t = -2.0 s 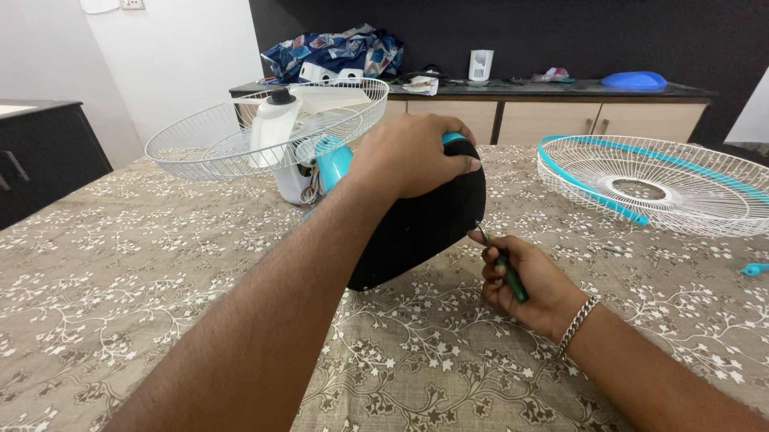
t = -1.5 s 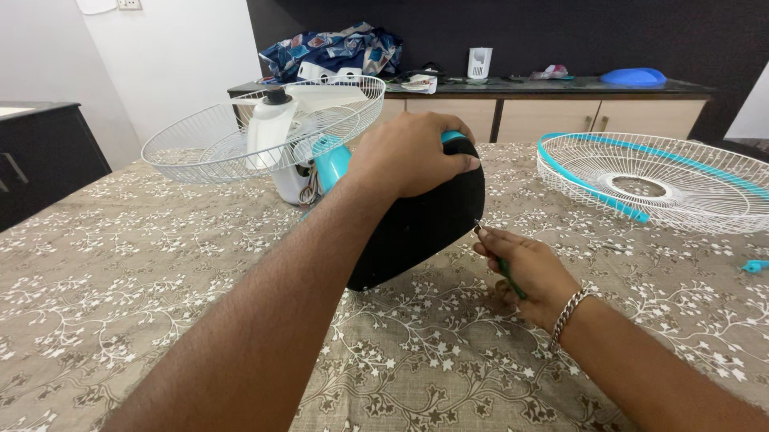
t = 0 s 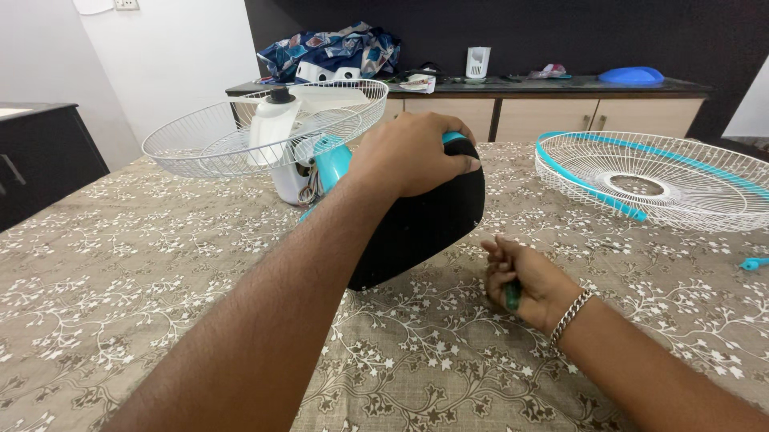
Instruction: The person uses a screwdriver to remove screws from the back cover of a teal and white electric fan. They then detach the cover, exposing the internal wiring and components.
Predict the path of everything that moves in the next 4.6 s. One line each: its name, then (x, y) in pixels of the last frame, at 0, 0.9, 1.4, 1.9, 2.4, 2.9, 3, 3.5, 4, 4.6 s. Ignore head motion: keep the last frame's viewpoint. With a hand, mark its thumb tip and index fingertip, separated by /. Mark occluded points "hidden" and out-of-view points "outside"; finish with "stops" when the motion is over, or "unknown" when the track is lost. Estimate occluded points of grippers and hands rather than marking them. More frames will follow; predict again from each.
green-handled screwdriver: (509, 286) (493, 279) (507, 223) (505, 229) (498, 284) (511, 222) (510, 232) (507, 280) (494, 282) (590, 220)
right hand: (496, 234)/(480, 243) (477, 220)/(473, 232) (474, 221)/(478, 228) (475, 236)/(483, 221) (481, 221)/(472, 234) (473, 230)/(478, 226) (473, 239)/(483, 230) (486, 222)/(476, 235) (475, 223)/(481, 239) (563, 233)/(572, 233)

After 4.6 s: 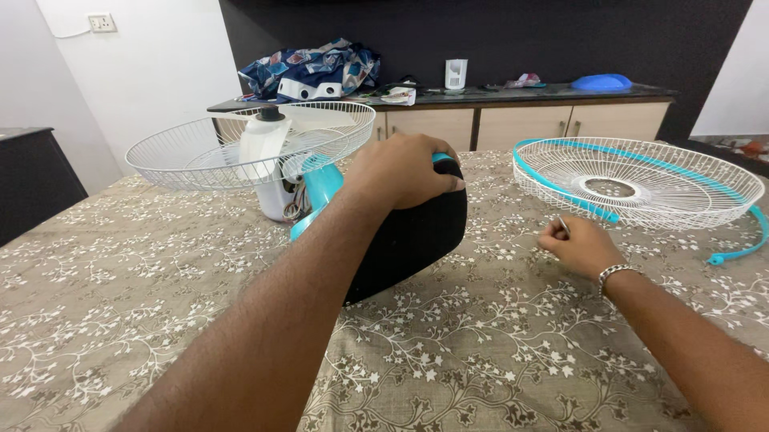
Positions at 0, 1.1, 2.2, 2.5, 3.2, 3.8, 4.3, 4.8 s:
teal and white table fan: (327, 186) (328, 179) (318, 165) (319, 164) (304, 164) (307, 166) (305, 166) (302, 170)
green-handled screwdriver: (565, 228) (505, 263) (405, 301) (397, 299) (400, 300) (400, 299) (381, 271) (407, 299)
small metal screw: (346, 302) (346, 302) (346, 302) (346, 302) (363, 262) stops
left hand: (457, 190)/(450, 161) (347, 208)/(348, 195) (349, 237)/(324, 211) (351, 234)/(327, 209) (345, 236)/(318, 215) (345, 239)/(317, 216) (348, 242)/(321, 218) (349, 242)/(323, 222)
right hand: (540, 241)/(548, 241) (494, 246)/(477, 227) (394, 274)/(375, 288) (385, 273)/(368, 287) (388, 274)/(366, 283) (387, 275)/(366, 285) (382, 273)/(372, 278) (387, 269)/(361, 273)

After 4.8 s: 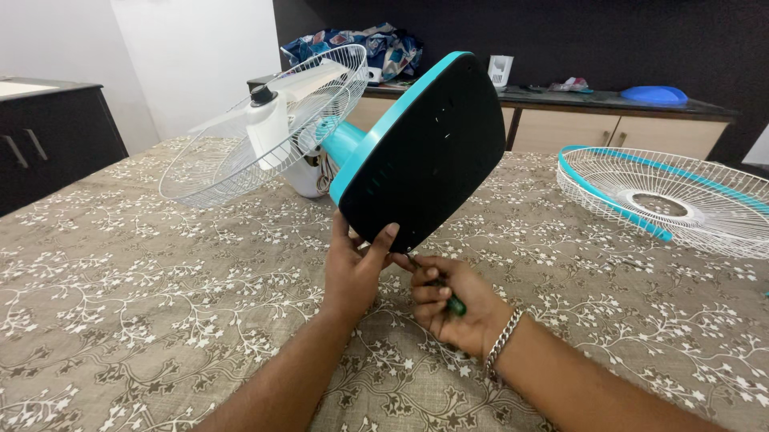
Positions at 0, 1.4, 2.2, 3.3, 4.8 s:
green-handled screwdriver: (442, 292) (444, 294) (431, 275) stops
right hand: (424, 259)/(396, 259) (420, 254)/(404, 262) (420, 256)/(401, 271) (426, 266)/(410, 271) (427, 256)/(395, 272)

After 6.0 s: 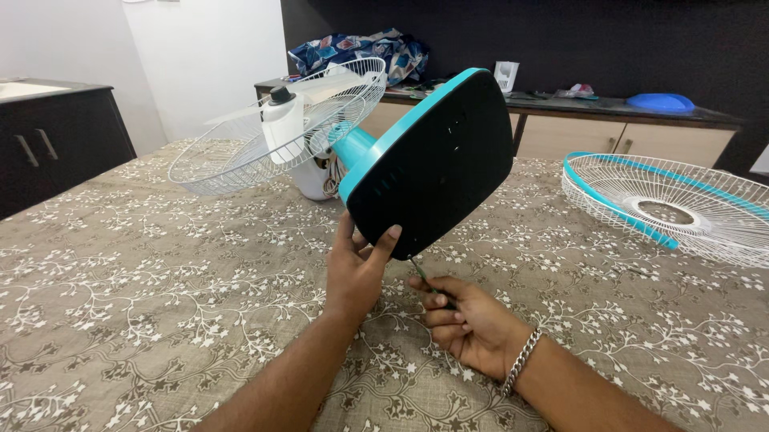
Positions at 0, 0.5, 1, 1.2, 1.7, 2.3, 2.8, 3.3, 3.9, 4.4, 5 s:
green-handled screwdriver: (436, 292) (435, 287) (420, 271) (419, 268) (429, 293) (430, 290) (432, 290) (434, 291) (435, 292) (422, 269) (433, 275)
right hand: (437, 281)/(413, 288) (433, 273)/(415, 283) (424, 282)/(432, 289) (426, 267)/(420, 289) (419, 272)/(400, 279) (429, 273)/(410, 280) (432, 274)/(415, 279) (432, 272)/(413, 276) (426, 272)/(405, 276) (429, 268)/(415, 292) (427, 279)/(425, 278)

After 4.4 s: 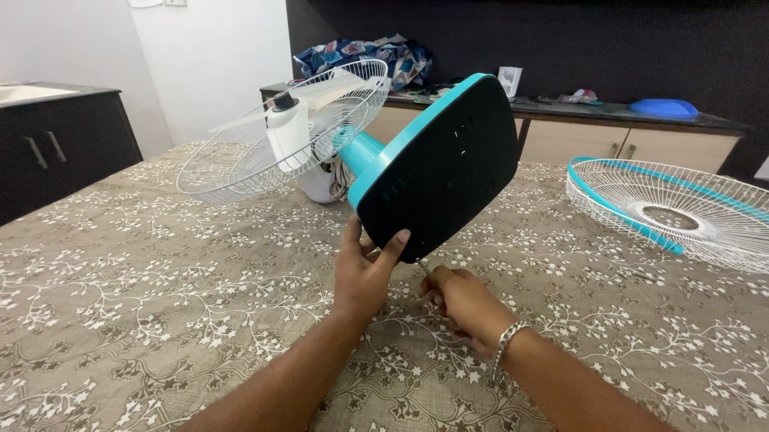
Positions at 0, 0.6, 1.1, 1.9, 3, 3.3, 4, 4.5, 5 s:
green-handled screwdriver: (428, 274) (439, 279) (434, 274) (437, 274) (430, 271) (455, 292) (431, 270) (435, 270) (439, 272)
right hand: (435, 272)/(421, 295) (434, 283)/(431, 282) (435, 281)/(430, 271) (426, 276)/(420, 272) (434, 270)/(424, 290) (442, 272)/(420, 276) (435, 279)/(428, 266) (442, 263)/(423, 271) (436, 276)/(429, 257)

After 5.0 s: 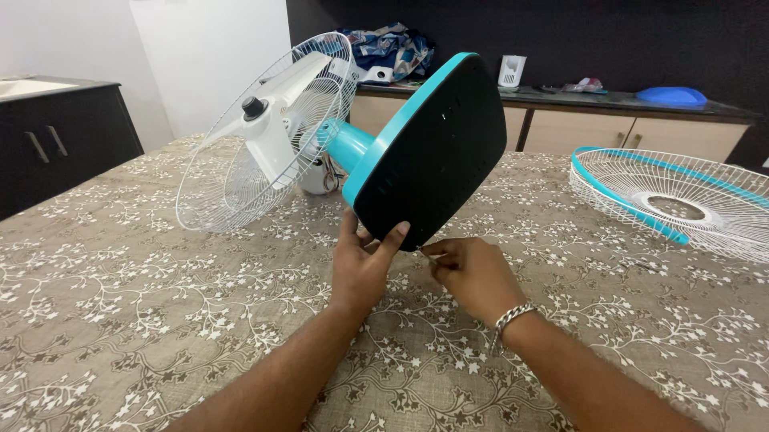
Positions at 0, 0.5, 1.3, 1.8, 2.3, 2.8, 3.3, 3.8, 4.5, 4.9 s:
teal and white table fan: (352, 148) (349, 146) (349, 148) (349, 147) (349, 147) (349, 147) (352, 151) (367, 160) (368, 172) (362, 177)
green-handled screwdriver: (437, 264) (459, 298) (456, 287) (455, 286) (450, 279) (450, 289) (485, 236) (671, 244) (656, 212) (555, 150)
left hand: (402, 227)/(376, 203) (402, 225)/(375, 200) (404, 224)/(376, 203) (403, 226)/(376, 203) (403, 226)/(375, 204) (404, 225)/(376, 205) (407, 231)/(376, 203) (418, 246)/(394, 218) (423, 256)/(388, 208) (387, 268)/(365, 208)
right hand: (434, 268)/(427, 248) (435, 247)/(429, 270) (428, 241)/(418, 264) (423, 244)/(420, 256) (428, 242)/(419, 255) (430, 242)/(421, 255) (462, 254)/(466, 252) (642, 260)/(652, 259) (599, 231)/(618, 218) (502, 198)/(521, 125)

